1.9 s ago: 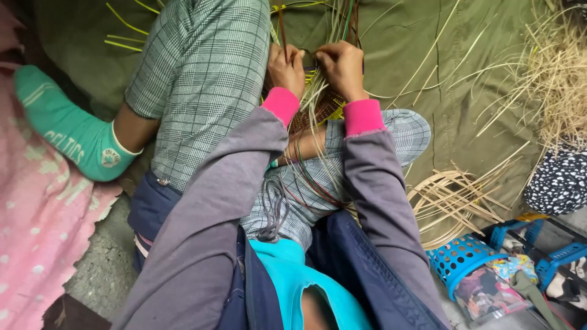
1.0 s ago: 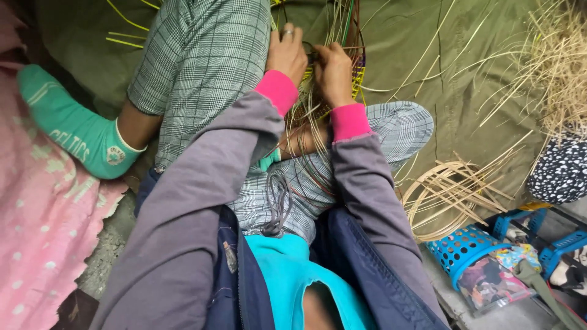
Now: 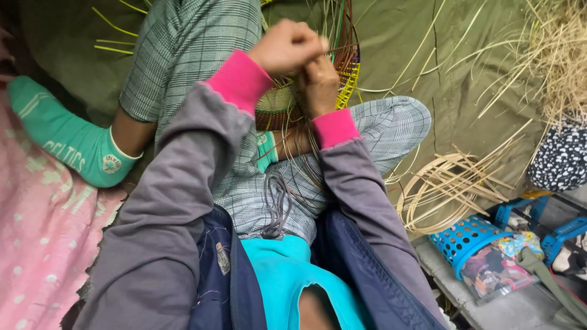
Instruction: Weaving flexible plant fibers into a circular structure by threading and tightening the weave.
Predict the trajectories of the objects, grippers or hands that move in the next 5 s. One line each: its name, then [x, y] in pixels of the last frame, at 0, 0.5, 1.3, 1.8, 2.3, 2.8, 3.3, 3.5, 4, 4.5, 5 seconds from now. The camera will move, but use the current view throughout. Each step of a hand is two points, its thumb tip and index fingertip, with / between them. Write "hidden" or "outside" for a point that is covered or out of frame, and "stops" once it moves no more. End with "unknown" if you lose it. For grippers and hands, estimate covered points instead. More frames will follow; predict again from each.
partly woven round fiber basket: [303, 81] [306, 75] [285, 70] [278, 64] [280, 72] [287, 73] [287, 73] [290, 71] [295, 65] [290, 69] [284, 71]
left hand: [321, 47]/[310, 58] [289, 55]/[284, 46] [273, 50]/[278, 50] [279, 43]/[276, 40] [283, 50]/[281, 47] [289, 48]/[283, 46] [283, 48]/[283, 45] [276, 50]/[269, 52] [283, 40]/[280, 44] [283, 48]/[284, 48] [285, 43]/[284, 45]
right hand: [302, 66]/[302, 58] [256, 122]/[257, 118] [316, 85]/[312, 73] [299, 56]/[297, 40] [302, 44]/[298, 34] [302, 30]/[304, 26] [303, 40]/[302, 31] [290, 58]/[291, 47] [264, 81]/[268, 65] [328, 46]/[323, 33] [303, 33]/[298, 28]

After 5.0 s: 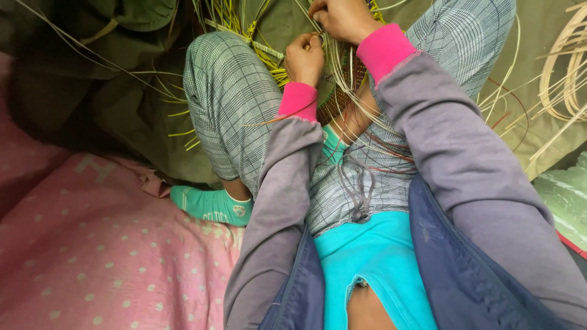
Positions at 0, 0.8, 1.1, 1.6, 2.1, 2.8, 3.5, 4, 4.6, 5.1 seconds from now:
left hand: [313, 39]/[315, 39] [316, 39]/[318, 37] [317, 38]/[316, 38] [315, 37]/[316, 40] [317, 36]/[319, 39] [316, 36]/[318, 33] [318, 32]/[317, 27] [317, 33]/[317, 31] [321, 26]/[321, 29] [317, 26]/[318, 33]
right hand: [320, 16]/[313, 16] [334, 63]/[333, 59] [332, 54]/[327, 51] [328, 47]/[332, 57] [335, 47]/[335, 35] [331, 42]/[332, 47] [304, 0]/[300, 4] [322, 21]/[317, 17] [329, 63]/[327, 60] [326, 43]/[332, 49]

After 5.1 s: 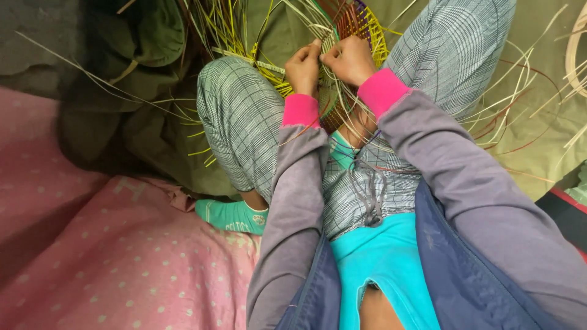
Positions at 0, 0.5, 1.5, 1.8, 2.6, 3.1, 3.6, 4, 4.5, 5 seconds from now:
partly woven round fiber basket: [330, 62] [331, 64] [330, 66] [327, 67] [335, 74] [348, 64] [360, 61] stops
left hand: [316, 43]/[318, 48] [323, 45]/[321, 44] [316, 51]/[316, 47] [307, 44]/[308, 51] [317, 54]/[296, 35] [337, 46]/[331, 42] [346, 52]/[343, 47] [349, 48]/[347, 44] [357, 41]/[351, 37] [354, 45]/[346, 36]
right hand: [326, 58]/[333, 62] [297, 8]/[300, 9] [303, 48]/[300, 46] [327, 46]/[329, 45] [345, 60]/[342, 50] [352, 59]/[354, 55] [365, 50]/[366, 63] [365, 63]/[368, 74] [351, 36]/[350, 35] [347, 41]/[345, 36]

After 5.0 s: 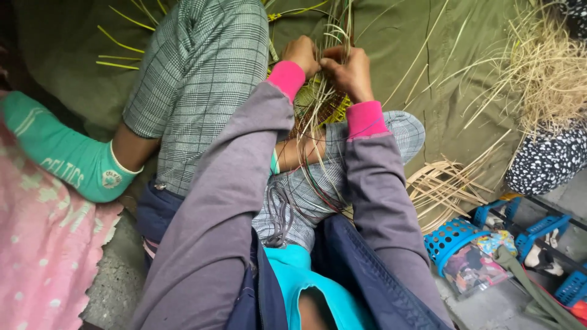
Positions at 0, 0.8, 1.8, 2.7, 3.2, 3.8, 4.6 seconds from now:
left hand: [314, 69]/[314, 58] [319, 72]/[316, 69] [320, 69]/[312, 66] [319, 68]/[314, 66] [319, 72]/[316, 68] [322, 70]/[323, 67] [324, 63]/[315, 65]
right hand: [325, 62]/[326, 57] [319, 84]/[325, 89] [332, 61]/[333, 57] [325, 83]/[323, 83] [329, 83]/[334, 78] [366, 21]/[367, 13] [330, 62]/[330, 58]

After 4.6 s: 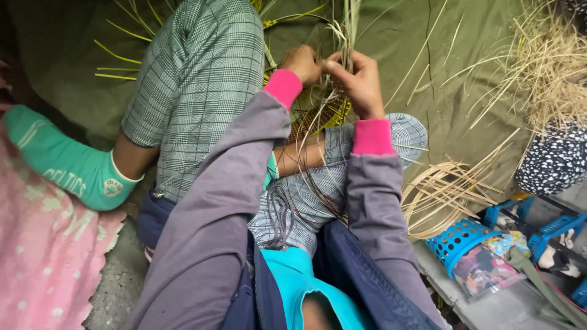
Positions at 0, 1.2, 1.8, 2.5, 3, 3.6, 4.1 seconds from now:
left hand: [323, 66]/[315, 69] [324, 72]/[313, 72] [320, 79]/[313, 69] [321, 70]/[316, 57] [329, 70]/[320, 68] [329, 78]/[316, 68] [299, 103]/[294, 94]
right hand: [329, 67]/[329, 62] [333, 57]/[334, 54] [339, 57]/[333, 59] [330, 64]/[333, 61] [324, 89]/[327, 95] [354, 32]/[354, 29] [350, 68]/[350, 62]

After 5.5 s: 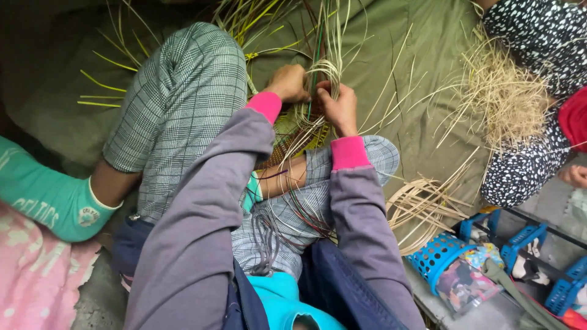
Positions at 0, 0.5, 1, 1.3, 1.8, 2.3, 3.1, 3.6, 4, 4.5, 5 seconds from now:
right hand: [319, 92]/[318, 87] [307, 103]/[311, 97] [304, 112]/[310, 117] [322, 102]/[316, 103] [315, 86]/[315, 83] [313, 99]/[316, 101] [328, 69]/[328, 66] [320, 84]/[322, 86] [319, 102]/[318, 113] [307, 113]/[310, 120] [320, 110]/[318, 109]

